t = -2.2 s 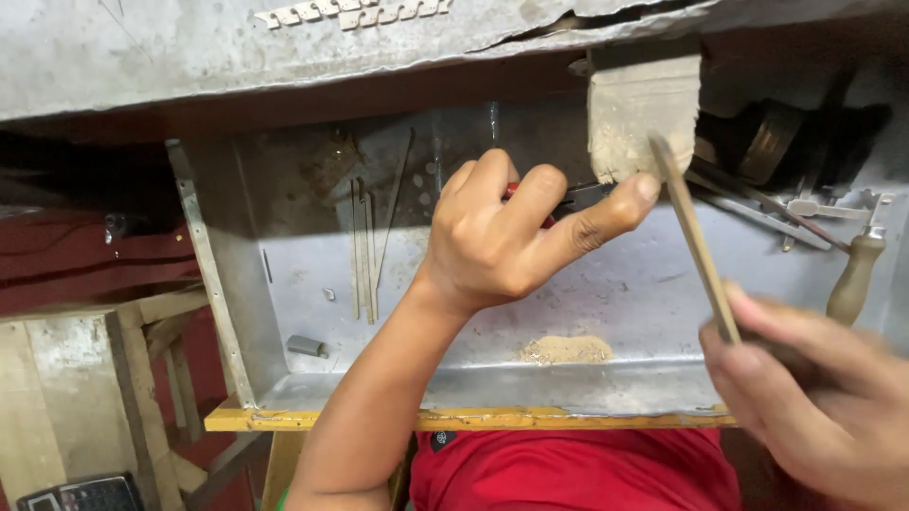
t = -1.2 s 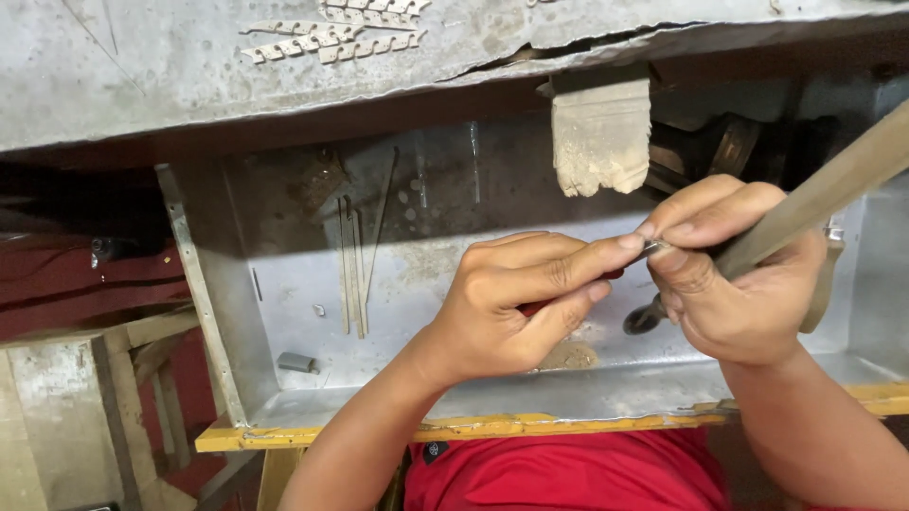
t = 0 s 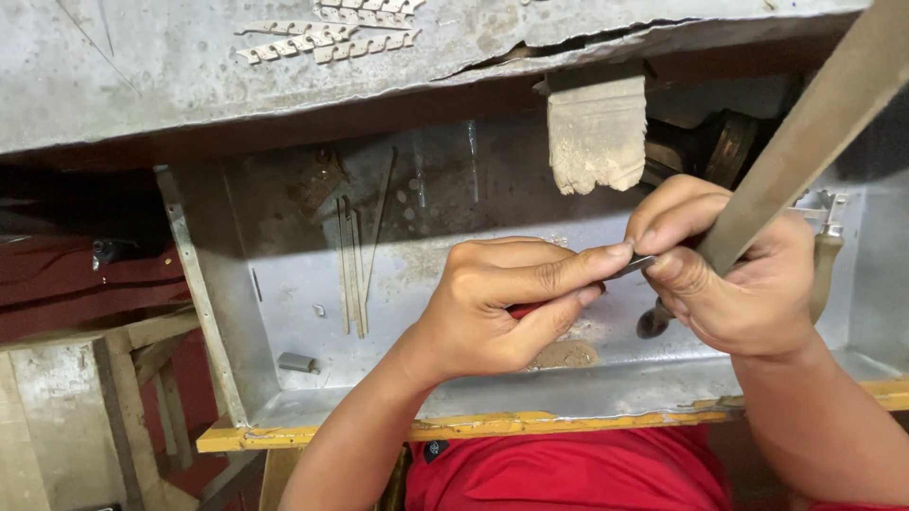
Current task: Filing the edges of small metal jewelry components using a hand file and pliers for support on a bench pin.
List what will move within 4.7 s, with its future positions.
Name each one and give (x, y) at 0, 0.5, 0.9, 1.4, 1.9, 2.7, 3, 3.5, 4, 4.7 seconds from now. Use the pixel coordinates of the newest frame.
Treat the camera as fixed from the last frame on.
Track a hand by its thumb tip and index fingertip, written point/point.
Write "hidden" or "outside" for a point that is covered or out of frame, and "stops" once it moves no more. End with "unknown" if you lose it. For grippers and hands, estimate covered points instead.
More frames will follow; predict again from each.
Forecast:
flat hand file: (758, 202) (763, 199) (770, 206) (671, 316) (655, 251) (631, 208) (702, 305) (677, 240) (612, 209) (752, 307)
red-handled pliers: (557, 297) (562, 295) (550, 262) (537, 221) (542, 208) (536, 209) stops
small metal jewelry piece: (650, 257) (655, 257) (639, 235) hidden hidden hidden hidden hidden hidden hidden
left hand: (591, 286)/(620, 257) (603, 289)/(623, 253) (581, 257)/(614, 234) (555, 226)/(602, 203) (583, 206)/(608, 203) (561, 200)/(608, 198) (590, 197)/(606, 199) (578, 199)/(605, 194) (563, 202)/(595, 202) (570, 212)/(598, 197)
right hand: (657, 260)/(648, 245) (662, 255)/(658, 246) (684, 261)/(686, 172) (695, 368)/(690, 311) (681, 312)/(676, 254) (660, 259)/(657, 213) (735, 352)/(712, 300) (705, 306)/(694, 253) (654, 276)/(647, 222) (784, 387)/(764, 301)

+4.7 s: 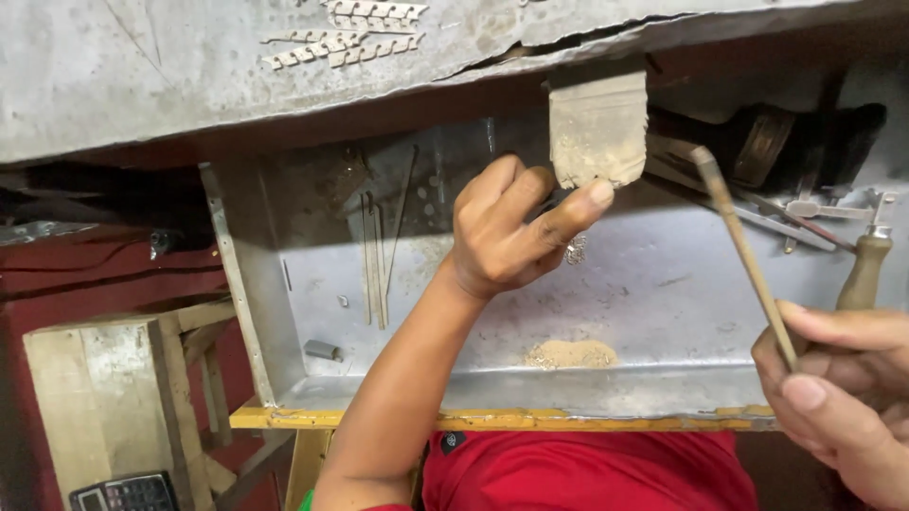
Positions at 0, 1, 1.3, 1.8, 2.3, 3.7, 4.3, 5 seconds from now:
flat hand file: (767, 305) (717, 310) (740, 310) (623, 194) (694, 274) (624, 190) (820, 163) (788, 178)
red-handled pliers: (543, 207) (542, 208) (539, 208) (546, 203) (546, 203) (547, 203) (571, 274) (568, 282)
small metal jewelry piece: hidden (624, 193) hidden hidden hidden hidden (656, 238) (662, 250)
left hand: (577, 206)/(602, 190) (574, 202)/(610, 193) (568, 201)/(601, 190) (567, 201)/(606, 189) (571, 202)/(608, 191) (559, 202)/(607, 193) (610, 274)/(623, 236) (606, 283)/(635, 244)
right hand: (798, 389)/(779, 298) (747, 373)/(740, 310) (765, 371)/(747, 313) (658, 247)/(659, 204) (710, 317)/(703, 266) (652, 253)/(659, 211) (683, 240)/(659, 224) (668, 250)/(667, 234)

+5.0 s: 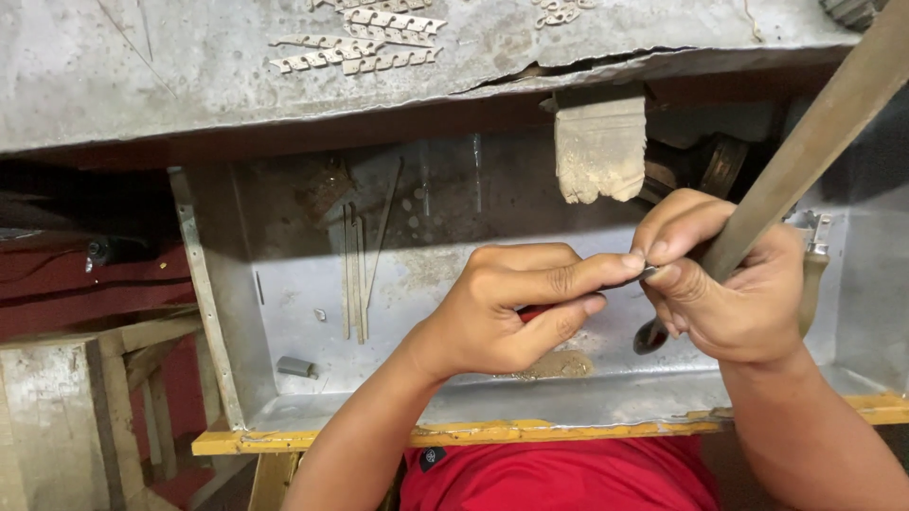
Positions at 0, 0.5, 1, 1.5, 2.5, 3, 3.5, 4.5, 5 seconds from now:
flat hand file: (764, 206) (679, 325) (634, 226) (668, 297) (691, 208) (786, 231) (781, 236) (649, 227) (697, 302)
red-handled pliers: (564, 298) (542, 228) (541, 222) (536, 224) (541, 229) (570, 292) (569, 300) (544, 221) (545, 218)
small metal jewelry piece: (652, 268) hidden hidden hidden hidden (653, 257) (655, 258) (639, 221) (631, 203)
left hand: (598, 299)/(630, 263) (551, 223)/(605, 214) (561, 210)/(611, 214) (568, 212)/(613, 215) (561, 218)/(609, 207) (609, 293)/(632, 257) (597, 288)/(637, 260) (558, 216)/(616, 205) (575, 211)/(618, 211)
right hand: (658, 269)/(655, 254) (713, 364)/(699, 315) (667, 278)/(667, 236) (701, 347)/(686, 299) (663, 264)/(680, 183) (665, 257)/(663, 244) (666, 257)/(672, 251) (680, 279)/(680, 235) (742, 357)/(719, 303)

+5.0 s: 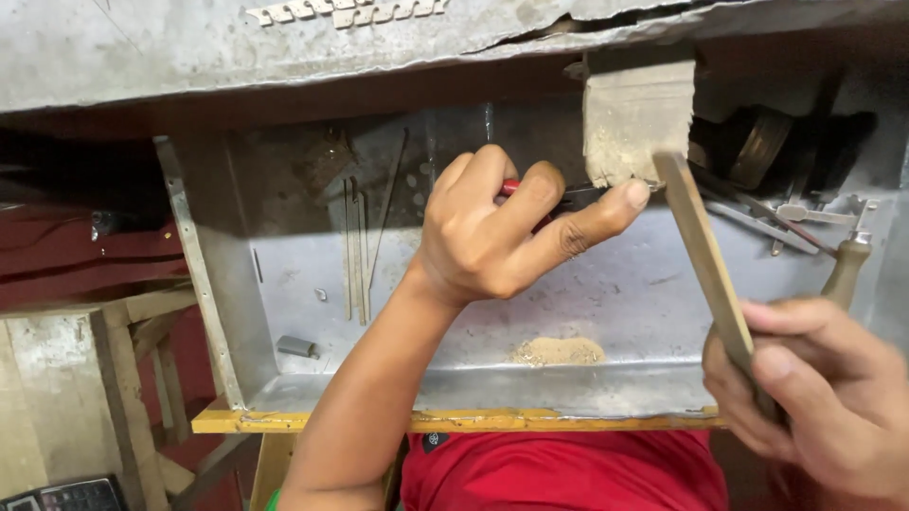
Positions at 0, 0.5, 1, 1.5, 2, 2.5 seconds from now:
flat hand file: (721, 298) (740, 288) (691, 208) (684, 220) (828, 250) outside
red-handled pliers: (555, 202) (554, 204) (553, 203) (561, 203) (396, 278) (450, 321)
small metal jewelry piece: (655, 186) (651, 190) (647, 186) (651, 186) (457, 274) hidden
left hand: (590, 193)/(640, 195) (586, 193)/(635, 194) (591, 190)/(630, 185) (589, 190)/(635, 192) (443, 248)/(426, 286) (513, 325)/(518, 332)
right hand: (769, 361)/(747, 301) (791, 349)/(767, 289) (737, 281)/(732, 219) (712, 283)/(715, 244) (822, 321)/(846, 266) (859, 292)/outside

